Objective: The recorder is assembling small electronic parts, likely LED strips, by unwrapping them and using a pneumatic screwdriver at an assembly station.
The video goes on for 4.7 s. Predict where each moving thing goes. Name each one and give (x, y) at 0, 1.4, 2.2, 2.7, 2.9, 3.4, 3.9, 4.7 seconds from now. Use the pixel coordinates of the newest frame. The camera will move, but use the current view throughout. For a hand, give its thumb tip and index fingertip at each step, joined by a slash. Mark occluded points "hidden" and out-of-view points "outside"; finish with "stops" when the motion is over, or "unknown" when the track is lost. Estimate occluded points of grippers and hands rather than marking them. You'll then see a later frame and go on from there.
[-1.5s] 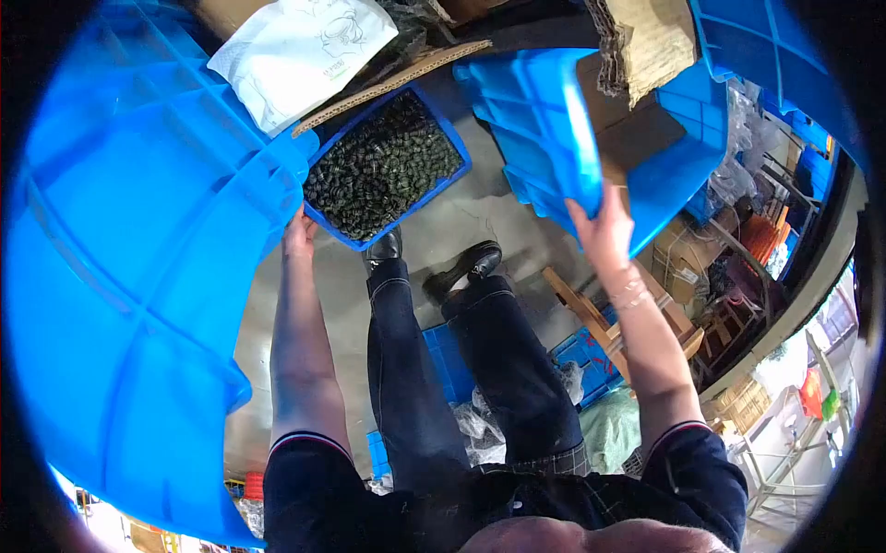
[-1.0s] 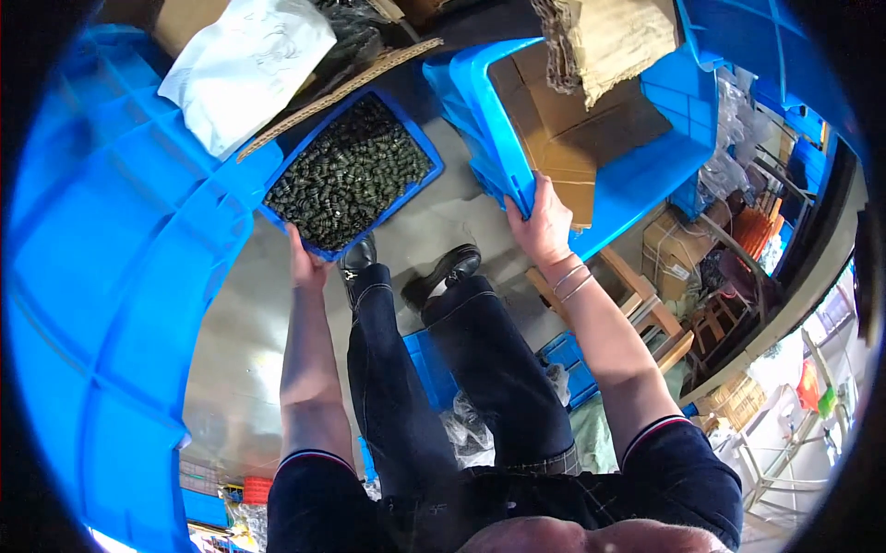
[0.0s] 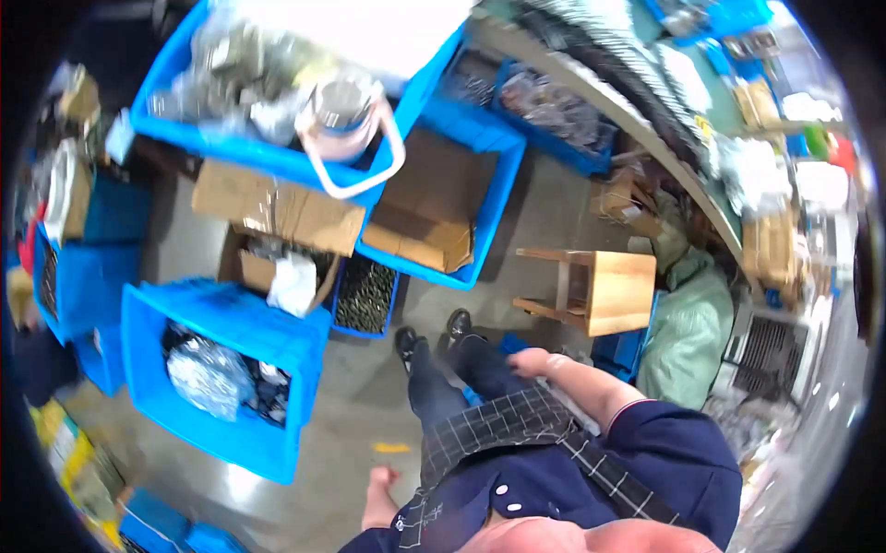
wooden stool: (595, 292) (596, 313) hidden hidden hidden hidden hidden (748, 172)
clear zip bag with a few screws: hidden (752, 180) (752, 180) (752, 180) (752, 180) (753, 176) (776, 131) outside
left hand: (398, 459)/(394, 464) (635, 130)/(654, 136) (630, 127)/(641, 142) (621, 127)/(640, 136) (636, 133)/(659, 137) (700, 182)/(708, 175) (752, 149)/(751, 141) (747, 111)/(740, 82)
right hand: (521, 367)/(520, 362) (597, 281)/(595, 278) (637, 213)/(636, 209) (650, 227)/(651, 223) (669, 225)/(669, 220) (732, 175)/(750, 179) (793, 134)/(791, 128) outside

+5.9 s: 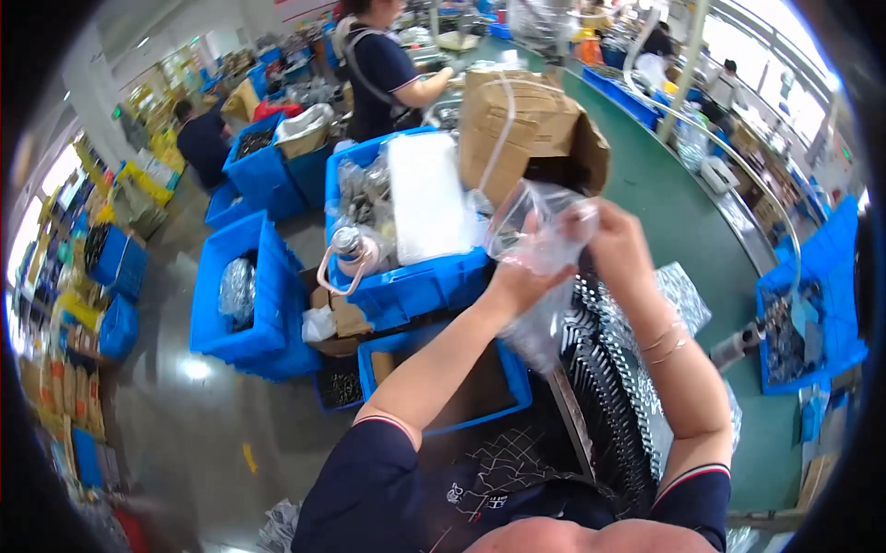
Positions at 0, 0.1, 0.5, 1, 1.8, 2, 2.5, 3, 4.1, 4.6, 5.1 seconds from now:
clear zip bag with a few screws: (540, 270) (532, 281) (621, 180) (591, 181) (616, 195) stops
yellow-handled scissors: (702, 496) (702, 496) (702, 496) (702, 496) (702, 496) (702, 496) (702, 496) (702, 496) (705, 493) (687, 514) outside
row of overlapping black plates with bolts: (612, 394) (612, 394) (612, 394) (612, 394) (631, 449) (621, 437) (611, 423) (598, 409) (593, 390) stops
flat black plate: hidden hidden hidden hidden (664, 536) (660, 531) (685, 513) stops
left hand: (553, 263)/(549, 219) (555, 268)/(558, 241) (631, 180)/(629, 167) (579, 188)/(574, 176) (619, 532)/(642, 534) (617, 521)/(643, 521) (609, 517)/(631, 515) (601, 494)/(627, 496) (629, 501)/(647, 503) (706, 378)/(708, 357) (729, 403)/(733, 394)
right hand: (578, 224)/(568, 219) (568, 252)/(562, 235) (662, 430)/(661, 420) (666, 515)/(667, 509) (647, 545)/(665, 538) (642, 534)/(665, 521) (651, 501)/(681, 495) (656, 489)/(683, 485) (684, 492)/(706, 488) (672, 528)/(691, 523) outside

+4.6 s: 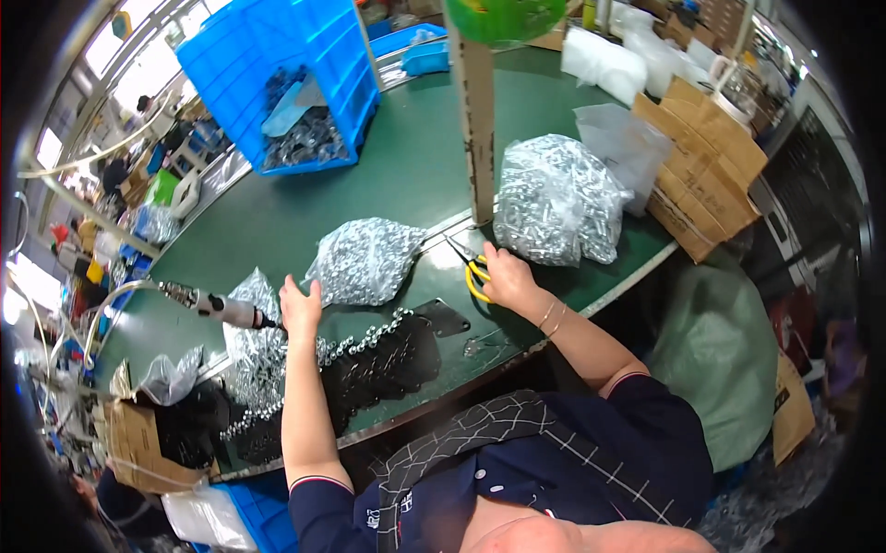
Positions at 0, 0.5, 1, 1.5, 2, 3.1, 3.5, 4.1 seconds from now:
yellow-handled scissors: (473, 268) (599, 263) (352, 388) outside hidden hidden hidden hidden
left hand: (310, 281)/(290, 279) (324, 259)/(320, 249) (358, 386)/(364, 372) outside (225, 499)/(219, 495) (370, 236)/(362, 217) (344, 254)/(332, 238) (381, 252)/(374, 227)
right hand: (495, 279)/(493, 251) (593, 271)/(605, 239) (390, 376)/(362, 359) (413, 372)/(394, 366) (423, 346)/(411, 340) (409, 250)/(416, 262) (411, 239)/(418, 246) (400, 249)/(406, 249)

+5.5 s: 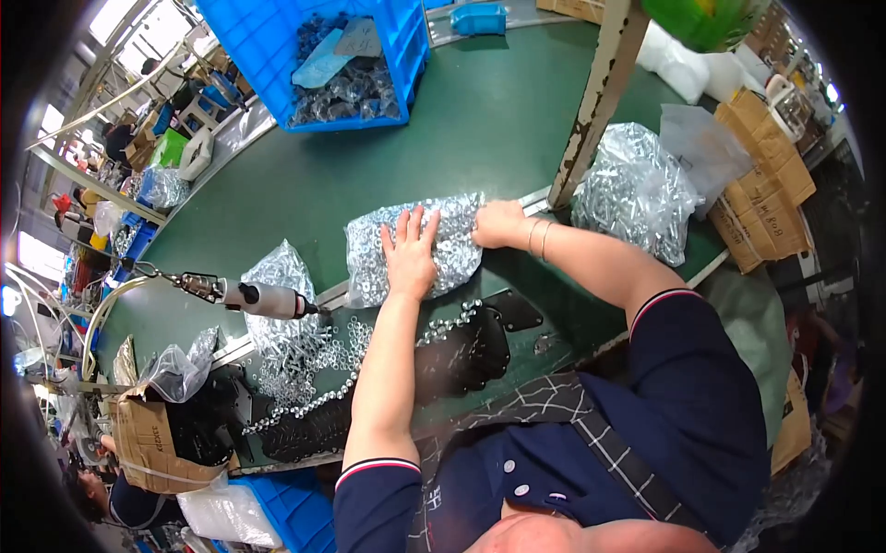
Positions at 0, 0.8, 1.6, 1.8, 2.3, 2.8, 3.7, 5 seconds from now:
clear bag of silver nuts: (414, 250) (418, 244) (419, 222) (420, 210) (463, 201) (457, 217) (446, 249) (454, 236)
left hand: (418, 247)/(434, 212) (352, 247)/(347, 254) (432, 231)/(430, 235) (421, 228)/(415, 234) (478, 237)/(476, 204) (470, 259)/(467, 231) (428, 197)/(420, 197) (465, 274)/(462, 250)
right hand: (478, 230)/(487, 226) (472, 230)/(490, 243) (402, 210)/(423, 224) (405, 174)/(424, 191) (516, 157)/(524, 170) (481, 189)/(500, 199) (479, 235)/(487, 224) (483, 222)/(488, 207)

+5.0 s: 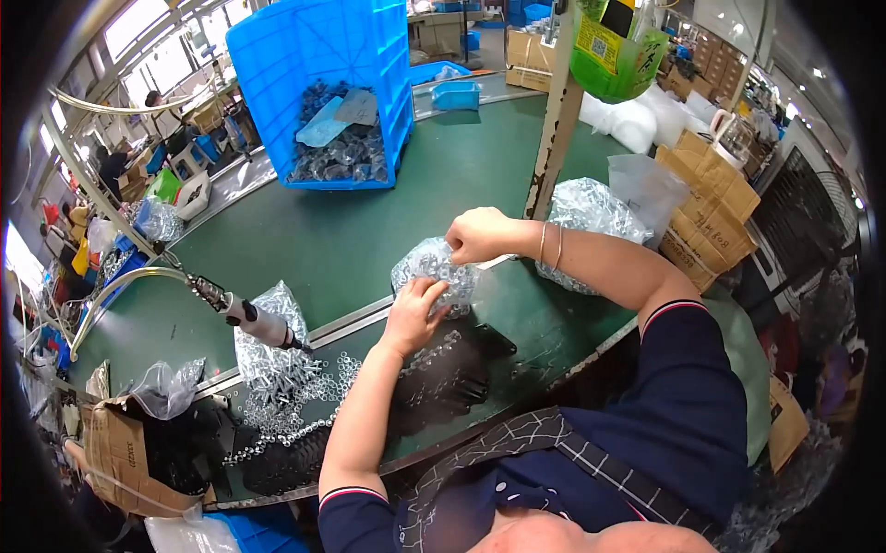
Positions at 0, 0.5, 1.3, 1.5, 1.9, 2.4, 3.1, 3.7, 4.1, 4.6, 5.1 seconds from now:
clear bag of silver nuts: (435, 276) (424, 274) (440, 273) (440, 271) (438, 274) (436, 274) (415, 219) (429, 274) (431, 266) (430, 277) (427, 270)
left hand: (445, 308)/(442, 286) (441, 299)/(438, 286) (440, 265)/(423, 274) (431, 278)/(415, 289) (424, 286)/(409, 297) (423, 295)/(409, 304) (394, 175)/(388, 199) (365, 256)/(359, 261) (385, 219)/(394, 228) (383, 243)/(372, 243) (483, 393)/(478, 370)
right hand: (461, 259)/(464, 249) (450, 272)/(453, 266) (450, 226)/(446, 223) (453, 212)/(450, 209) (446, 213)/(448, 212) (432, 233)/(440, 227) (446, 212)/(442, 229) (458, 218)/(466, 225) (431, 207)/(439, 211) (439, 220)/(441, 215) (478, 337)/(477, 323)

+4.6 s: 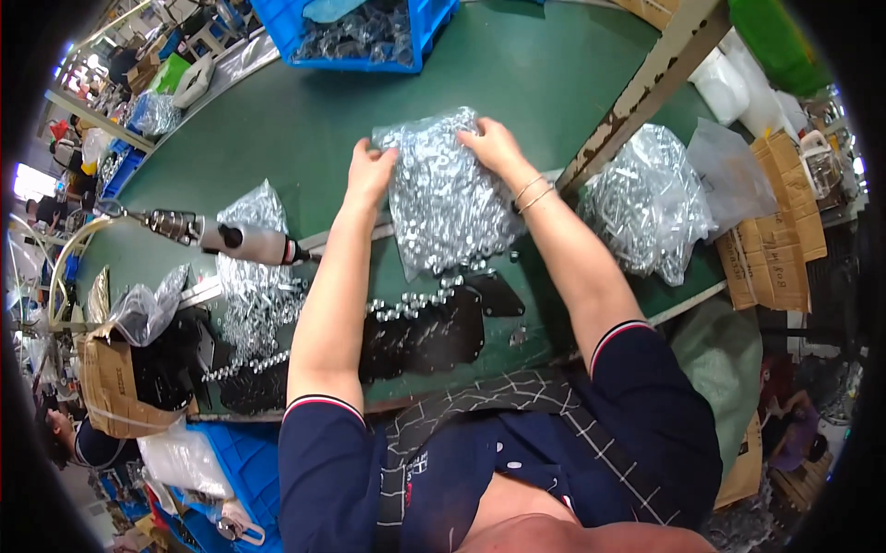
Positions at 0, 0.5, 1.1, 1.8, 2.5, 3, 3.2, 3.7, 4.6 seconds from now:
large clear bag of silver bolts: (647, 203) (647, 203) (647, 203) (647, 203) (647, 203) (637, 193) (661, 206) (668, 210) (633, 223)
row of overlapping black plates with bolts: (363, 353) (338, 362) (312, 352) stops
flat black plate: (496, 294) (493, 297) hidden hidden (458, 330) (459, 319) (454, 319) (457, 317) hidden
left hand: (390, 148)/(378, 145) (474, 350)/(474, 324) (462, 342)/(455, 322) (421, 347)/(414, 331) (455, 318)/(465, 317) (460, 320)/(448, 299) (456, 327)/(452, 303) (464, 327)/(461, 304) (478, 300)/(468, 284)
right hand: (466, 128)/(471, 122) (484, 285)/(485, 270) (462, 255)/(459, 250) (401, 284)/(400, 283) (686, 243)/(699, 231) (680, 201)/(686, 184) (687, 210)/(696, 189) (656, 184)/(648, 184) (667, 212)/(653, 201)

